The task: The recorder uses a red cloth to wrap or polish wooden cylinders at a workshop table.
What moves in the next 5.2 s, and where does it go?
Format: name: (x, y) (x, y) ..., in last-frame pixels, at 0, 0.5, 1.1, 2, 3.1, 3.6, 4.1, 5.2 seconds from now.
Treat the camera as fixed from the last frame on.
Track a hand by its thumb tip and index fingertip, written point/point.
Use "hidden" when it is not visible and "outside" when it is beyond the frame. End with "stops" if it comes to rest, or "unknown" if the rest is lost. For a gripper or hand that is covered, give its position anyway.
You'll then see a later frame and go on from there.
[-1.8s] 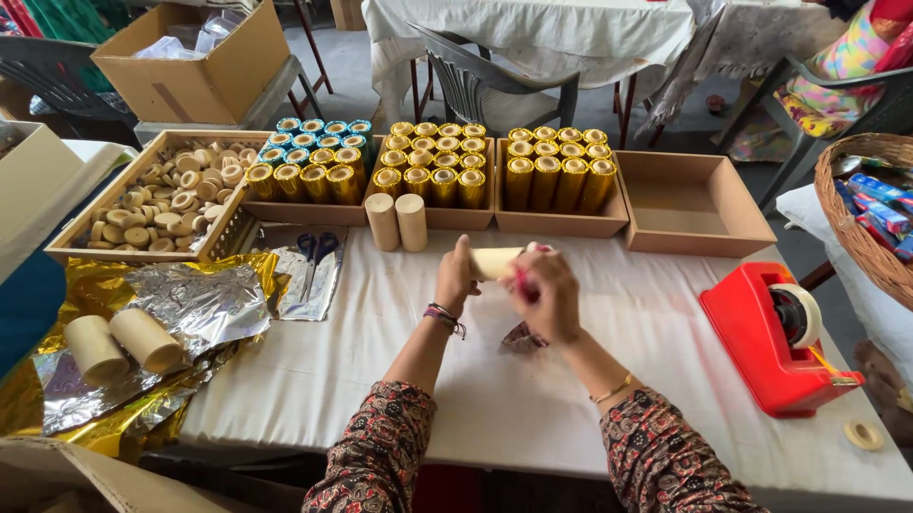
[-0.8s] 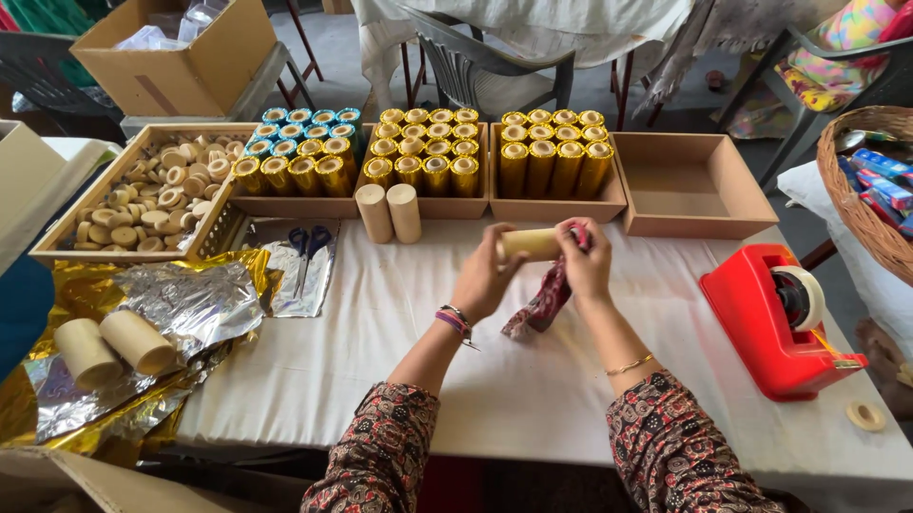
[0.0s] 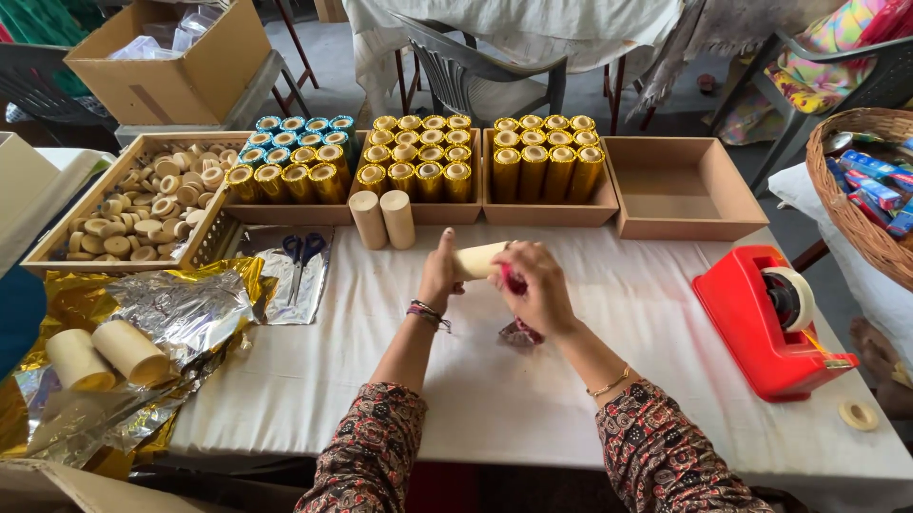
plain wooden cylinder: (484, 261) (504, 248) (511, 249) (467, 240) (494, 251) (473, 272) (465, 264) (472, 264)
red patterned cloth: (516, 305) (535, 297) (538, 294) (495, 270) (525, 284) (498, 293) (487, 294) (489, 287)
left hand: (450, 235)/(465, 258) (483, 245)/(483, 242) (481, 244)/(489, 242) (471, 235)/(459, 229) (479, 237)/(475, 237) (450, 228)/(456, 252) (456, 229)/(450, 240) (458, 230)/(458, 244)
right hand: (493, 271)/(503, 253) (520, 250)/(537, 239) (526, 244)/(539, 232) (484, 279)/(488, 252) (525, 237)/(510, 232) (479, 308)/(475, 253) (474, 308)/(473, 257) (485, 304)/(480, 256)

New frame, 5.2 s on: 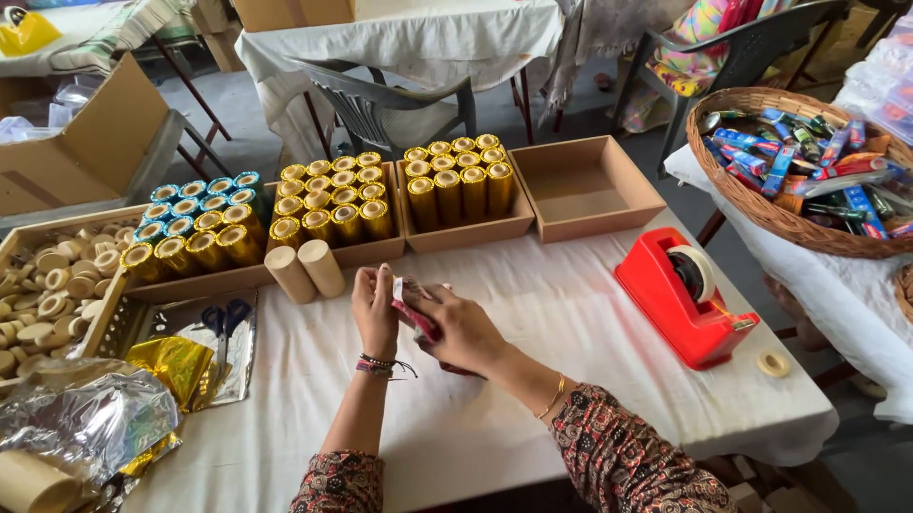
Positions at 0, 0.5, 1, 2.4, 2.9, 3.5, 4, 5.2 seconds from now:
plain wooden cylinder: (404, 298) (407, 303) (410, 309) (433, 279) (405, 286) (408, 288) (416, 301) (425, 274)
red patterned cloth: (421, 319) (434, 322) (432, 325) (450, 312) (432, 294) (437, 312) (449, 340) (455, 305)
left hand: (383, 267)/(387, 280) (389, 266)/(399, 285) (392, 267)/(405, 291) (431, 277)/(406, 266) (407, 270)/(400, 280) (393, 267)/(404, 287) (392, 264)/(405, 273) (405, 268)/(394, 263)
right hand: (420, 336)/(407, 290) (429, 333)/(417, 286) (430, 348)/(413, 294) (455, 267)/(446, 259) (433, 315)/(422, 273) (437, 322)/(424, 286) (425, 351)/(414, 301) (453, 278)/(453, 257)

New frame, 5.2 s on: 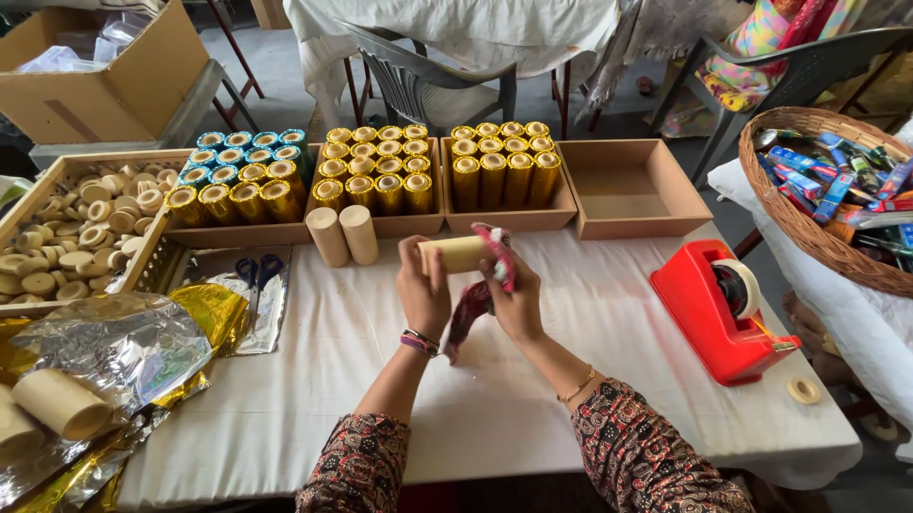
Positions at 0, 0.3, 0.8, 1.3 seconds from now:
plain wooden cylinder: (455, 255) (449, 261) (462, 253) (466, 273)
left hand: (437, 246)/(426, 240) (415, 241)/(432, 261) (431, 247)/(431, 249) (475, 262)/(460, 261)
right hand: (483, 263)/(484, 241) (473, 294)/(490, 242) (493, 269)/(499, 250) (475, 309)/(472, 272)

